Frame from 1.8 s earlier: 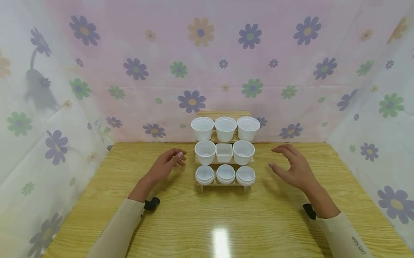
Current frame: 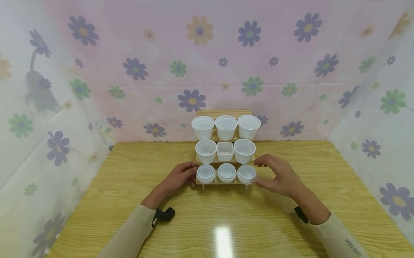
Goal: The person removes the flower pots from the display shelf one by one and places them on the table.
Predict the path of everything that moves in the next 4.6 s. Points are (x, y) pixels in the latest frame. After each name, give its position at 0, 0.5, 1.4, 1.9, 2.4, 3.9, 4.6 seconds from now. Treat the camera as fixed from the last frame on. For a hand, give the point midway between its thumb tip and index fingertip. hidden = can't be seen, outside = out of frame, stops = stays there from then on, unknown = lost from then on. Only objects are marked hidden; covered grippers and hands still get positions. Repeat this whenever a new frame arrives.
small round white flower pot: (246, 173) (246, 173) (247, 174) (247, 175) (249, 174) (241, 188) (233, 196)
right hand: (249, 172) (245, 176) (243, 176) (244, 177) (246, 177) (237, 192) (229, 199)

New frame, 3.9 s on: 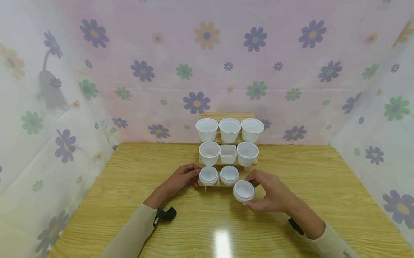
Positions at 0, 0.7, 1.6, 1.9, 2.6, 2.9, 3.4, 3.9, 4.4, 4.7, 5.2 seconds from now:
small round white flower pot: (244, 191) (235, 198) (223, 202) (219, 202) (210, 204) (208, 203) stops
right hand: (240, 194) (232, 201) (219, 204) (215, 204) (206, 206) (204, 206) (205, 206) (205, 203) stops

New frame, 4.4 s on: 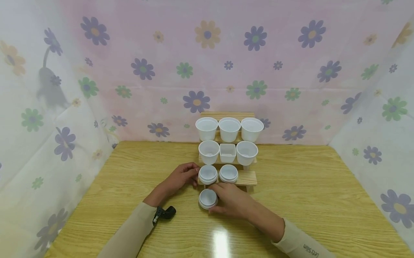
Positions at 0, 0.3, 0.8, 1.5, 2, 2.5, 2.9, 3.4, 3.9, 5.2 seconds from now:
right hand: (204, 201) (204, 201) (204, 200) (209, 201) (218, 191) (230, 178) (231, 176) (226, 177) stops

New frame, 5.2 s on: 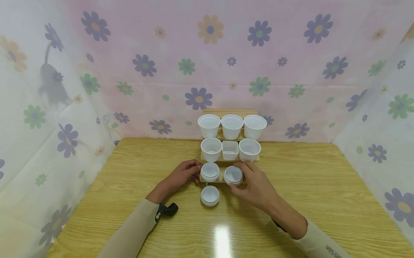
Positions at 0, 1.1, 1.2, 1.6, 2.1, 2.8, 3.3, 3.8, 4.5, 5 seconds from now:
small round white flower pot: (233, 176) (235, 179) (235, 180) (235, 184) (233, 189) (232, 194) stops
right hand: (228, 177) (229, 181) (230, 181) (231, 185) (228, 190) (227, 196) (226, 198) (227, 196) (227, 196) (226, 193)

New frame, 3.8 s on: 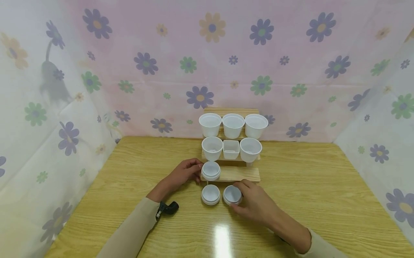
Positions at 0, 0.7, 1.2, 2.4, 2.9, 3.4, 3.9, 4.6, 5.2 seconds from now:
right hand: (227, 196) (227, 195) (227, 192) (223, 182) (220, 178) (215, 176) (213, 175) (208, 173) (207, 172)

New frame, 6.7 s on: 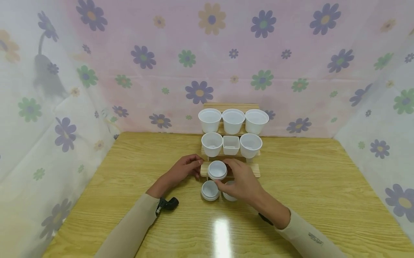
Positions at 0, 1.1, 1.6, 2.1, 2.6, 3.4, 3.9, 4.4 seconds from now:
small round white flower pot: (217, 171) (233, 177) (237, 179) (241, 180) (245, 180) (248, 182) (251, 184) (252, 188)
right hand: (214, 173) (229, 180) (233, 182) (238, 183) (241, 183) (244, 185) (248, 187) (250, 191)

